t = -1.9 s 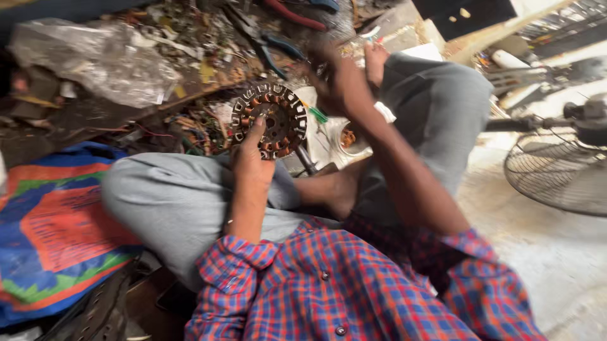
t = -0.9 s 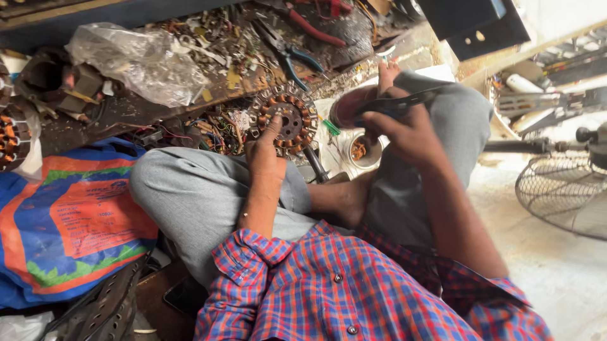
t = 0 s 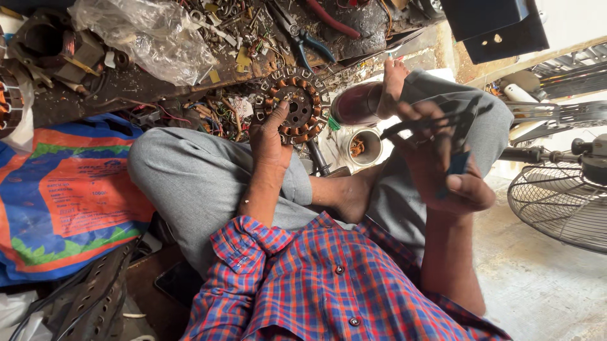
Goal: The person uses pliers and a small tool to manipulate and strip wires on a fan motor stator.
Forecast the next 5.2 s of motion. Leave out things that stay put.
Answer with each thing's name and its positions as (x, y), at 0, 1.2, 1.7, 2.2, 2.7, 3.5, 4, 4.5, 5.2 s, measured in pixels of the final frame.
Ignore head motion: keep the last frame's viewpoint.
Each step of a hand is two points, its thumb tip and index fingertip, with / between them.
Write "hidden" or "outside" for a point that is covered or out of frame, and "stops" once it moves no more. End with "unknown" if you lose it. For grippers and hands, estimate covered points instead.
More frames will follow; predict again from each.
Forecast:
round copper-wound fan stator: (292, 107) (300, 101) (301, 111) (296, 109) (285, 102) (285, 99) (294, 101) (298, 104) (278, 94)
small blue-handled wire cutter: (438, 150) (337, 158) (337, 163) (331, 154) (329, 190) (411, 184) (324, 160) (326, 156) (344, 146)
left hand: (284, 105)/(278, 95) (295, 110)/(284, 94) (264, 109)/(286, 98) (262, 109)/(281, 106) (245, 102)/(268, 92) (244, 100)/(265, 88) (251, 100)/(276, 92) (264, 100)/(276, 95) (245, 104)/(263, 93)
right hand: (450, 177)/(426, 125) (348, 158)/(324, 165) (338, 165)/(331, 157) (322, 158)/(335, 164) (330, 201)/(331, 190) (400, 208)/(361, 203) (326, 170)/(315, 173) (326, 151)/(319, 166) (333, 151)/(338, 152)

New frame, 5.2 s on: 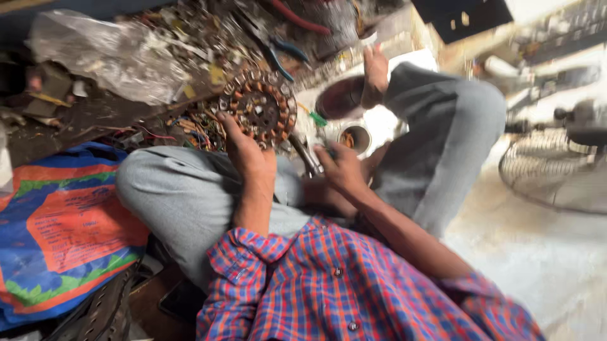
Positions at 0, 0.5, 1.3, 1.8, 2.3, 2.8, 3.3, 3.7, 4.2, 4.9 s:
round copper-wound fan stator: (257, 109) (271, 111) (278, 117) (281, 116) (291, 123) (287, 123) (264, 106) (255, 116) (273, 105) (259, 133)
small blue-handled wire cutter: (329, 152) (332, 201) (330, 180) (325, 167) (333, 161) (324, 164) (333, 152) (319, 21) (296, 27) (296, 27)
teal-handled long-nose pliers: (267, 45) (267, 45) (267, 45) (267, 45) (267, 45) (267, 45) (267, 45) (267, 45) (267, 45) (273, 58)
left hand: (224, 122)/(242, 109) (261, 120)/(254, 104) (275, 126)/(262, 110) (279, 125)/(265, 106) (283, 121)/(278, 113) (278, 122)/(271, 119) (251, 110)/(244, 108) (241, 115)/(238, 107) (251, 109)/(246, 94) (209, 128)/(234, 100)
right hand: (319, 158)/(325, 158) (335, 216)/(337, 208) (334, 190)/(321, 187) (333, 175)/(325, 183) (324, 166)/(327, 173) (305, 173)/(312, 172) (315, 155)/(327, 154) (307, 33)/(320, 30) (296, 109)/(296, 87) (290, 74)/(292, 56)

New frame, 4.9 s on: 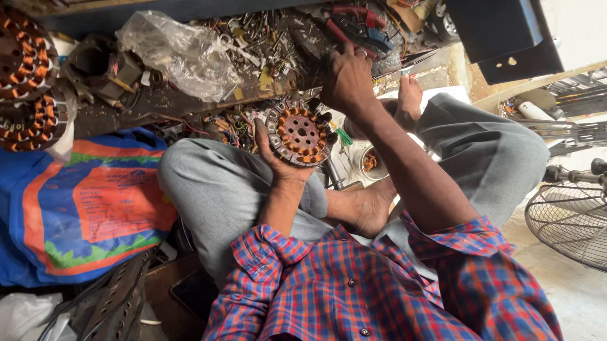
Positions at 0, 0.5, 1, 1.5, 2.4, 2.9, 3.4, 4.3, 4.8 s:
round copper-wound fan stator: (299, 134) (295, 131) (294, 132) (278, 135) (316, 130) (305, 131) (333, 127) (336, 127) (305, 137)
teal-handled long-nose pliers: (321, 64) (359, 159) (348, 186) (310, 184) (339, 161) (347, 164) (372, 158) (409, 148) (328, 157)
left hand: (255, 123)/(280, 100) (256, 120)/(289, 96) (256, 122)/(294, 89) (241, 124)/(272, 100) (339, 137)/(305, 96) (313, 112)/(299, 93) (360, 139)/(335, 96) (319, 98)/(328, 97) (310, 120)/(311, 119)
right hand: (333, 81)/(338, 65) (370, 185)/(359, 179) (361, 199)/(353, 206) (311, 201)/(326, 184) (345, 172)/(345, 167) (348, 175)/(357, 177) (348, 174)/(352, 174) (411, 160)/(416, 162) (314, 170)/(335, 158)

